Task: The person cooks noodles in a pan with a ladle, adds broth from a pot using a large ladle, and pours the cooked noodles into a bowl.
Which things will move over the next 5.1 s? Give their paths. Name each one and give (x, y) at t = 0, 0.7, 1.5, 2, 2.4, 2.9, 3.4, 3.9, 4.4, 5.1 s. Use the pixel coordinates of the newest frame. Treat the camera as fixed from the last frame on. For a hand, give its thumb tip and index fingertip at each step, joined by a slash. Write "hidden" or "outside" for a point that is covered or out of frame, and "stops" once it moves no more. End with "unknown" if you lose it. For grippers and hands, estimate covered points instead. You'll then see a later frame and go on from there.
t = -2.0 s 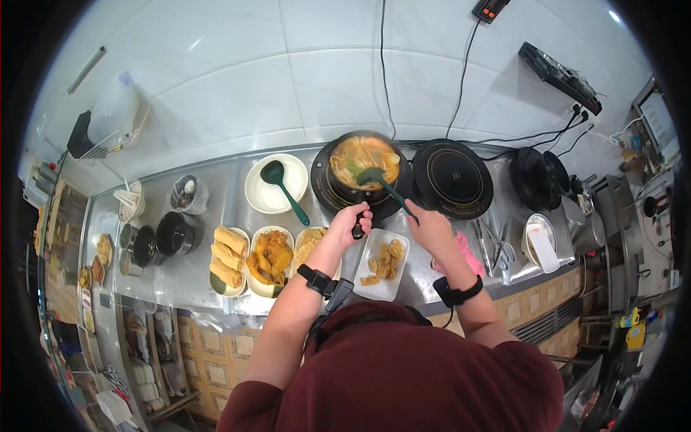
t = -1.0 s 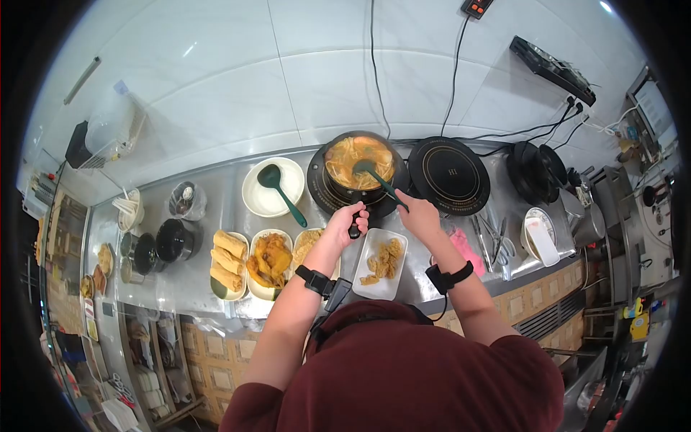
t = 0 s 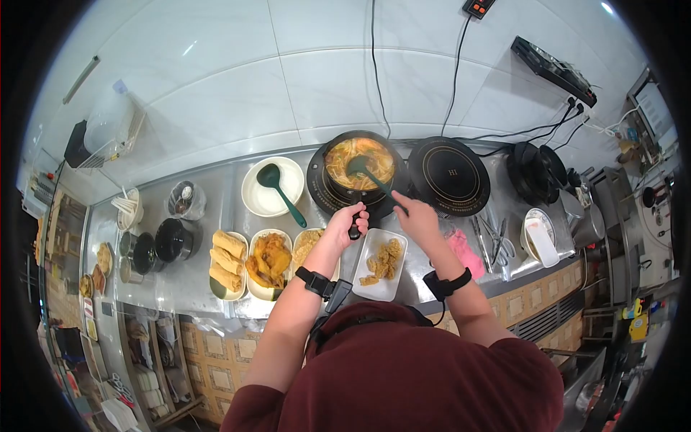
black saucepan with long handle: (360, 165) (359, 166) (359, 165) (360, 163) (356, 164) (360, 158) (352, 176) (194, 319) (137, 344) (108, 280)
dark green ladle: (378, 183) (389, 160) (382, 180) (382, 180) (382, 180) (382, 180) (382, 180) (255, 310) (159, 329) (141, 272)
left hand: (362, 203)/(362, 208) (362, 203)/(362, 208) (361, 203)/(361, 208) (361, 203)/(362, 208) (360, 203)/(360, 208) (361, 194)/(365, 197) (351, 236)/(350, 236) (222, 379)/(222, 375) (157, 387)/(158, 385) (112, 320)/(113, 319)
right hand: (398, 209)/(397, 193) (401, 189)/(405, 174) (422, 178)/(425, 167) (419, 2)/outside outside outside (457, 89)/(440, 67) (297, 363)/(269, 362) (173, 356)/(156, 357) (139, 295)/(132, 291)

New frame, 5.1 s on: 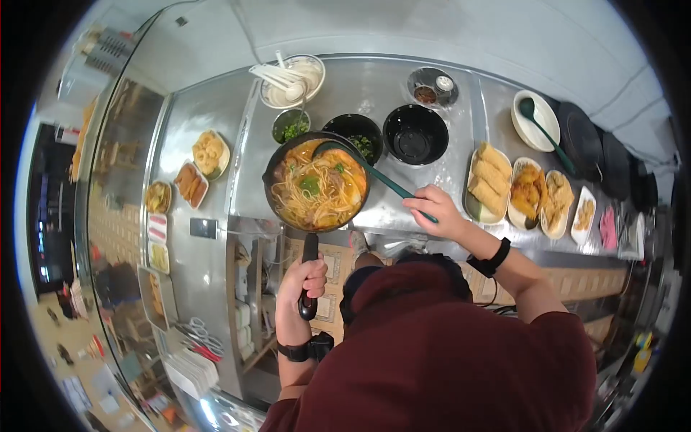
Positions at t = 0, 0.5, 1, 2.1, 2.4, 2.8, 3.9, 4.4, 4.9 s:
black saucepan with long handle: (316, 181) (308, 148) (304, 139) (306, 131) (310, 129) (314, 127) (313, 123) (313, 121) hidden
dark green ladle: (373, 173) (353, 168) (341, 165) (335, 165) (335, 166) (334, 166) (330, 164) stops
left hand: (320, 263)/(319, 258) (303, 216)/(302, 217) (301, 204)/(298, 207) (309, 197)/(305, 199) (313, 197)/(308, 198) (317, 195)/(311, 198) stops
right hand: (416, 212)/(409, 204) (366, 220)/(370, 210) (343, 225)/(351, 210) (335, 228)/(343, 214) (336, 230)/(343, 216) (335, 233)/(342, 217) (330, 235)/(339, 221) stops

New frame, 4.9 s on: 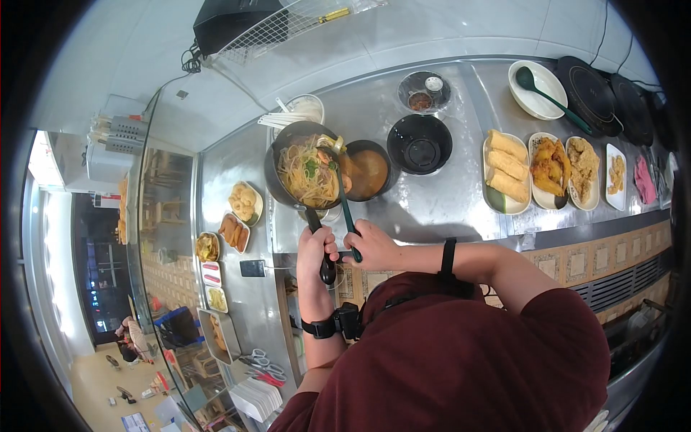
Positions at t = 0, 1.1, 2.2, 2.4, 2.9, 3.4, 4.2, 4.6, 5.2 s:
black saucepan with long handle: hidden (300, 186) (305, 166) (304, 168) (304, 165) (305, 164) (303, 176) (330, 182) (368, 133)
dark green ladle: (341, 192) (344, 171) (351, 182) (347, 187) (344, 187) (344, 186) (347, 176) (376, 158) (443, 133)
right hand: (349, 261)/(352, 246) (395, 200)/(378, 183) (364, 241)/(371, 226) (352, 248)/(361, 232) (347, 251)/(357, 233) (345, 252)/(357, 233) (374, 226)/(374, 194) (422, 181)/(413, 159) (481, 161)/(476, 145)

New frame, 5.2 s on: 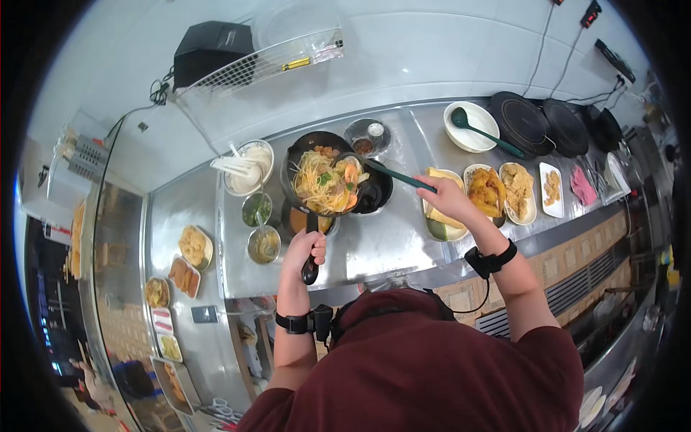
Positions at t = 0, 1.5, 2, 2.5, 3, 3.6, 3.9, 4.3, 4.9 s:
black saucepan with long handle: (321, 174) (322, 156) (331, 159) (344, 157) (346, 158) (334, 151) (341, 158) (352, 152) (329, 143)
dark green ladle: (387, 172) (392, 176) (381, 179) (401, 188) (415, 189) (409, 190) (401, 178) (388, 186) (387, 184)
left hand: (322, 234)/(316, 236) (324, 220)/(319, 218) (331, 224)/(327, 221) (348, 226)/(342, 222) (350, 227)/(343, 224) (341, 220)/(335, 217) (342, 228)/(337, 224) (350, 226)/(345, 221) (333, 216)/(327, 212)
right hand: (421, 192)/(416, 179) (418, 204)/(417, 188) (400, 199)/(398, 181) (422, 217)/(422, 203) (437, 227)/(439, 208) (436, 225)/(433, 205) (432, 217)/(426, 196) (426, 223)/(413, 204) (431, 221)/(422, 205)

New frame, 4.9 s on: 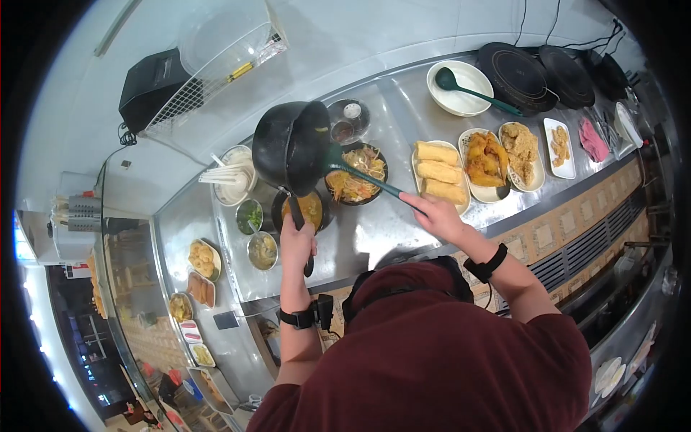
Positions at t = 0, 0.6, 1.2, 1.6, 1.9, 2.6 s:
black saucepan with long handle: (292, 148) (277, 176) (305, 157) (301, 168) (346, 224) (567, 105)
dark green ladle: (365, 176) (401, 175) (367, 170) (374, 175) (398, 241) (561, 125)
left hand: (310, 225)/(304, 220) (288, 243)/(290, 237) (312, 239)/(307, 237) (314, 247)/(312, 245) (351, 310)/(354, 307) (551, 156)/(546, 158)
right hand: (419, 212)/(404, 197) (432, 217)/(428, 197) (422, 200)/(399, 183) (422, 209)/(410, 194) (430, 235)/(421, 254) (554, 227)/(551, 230)

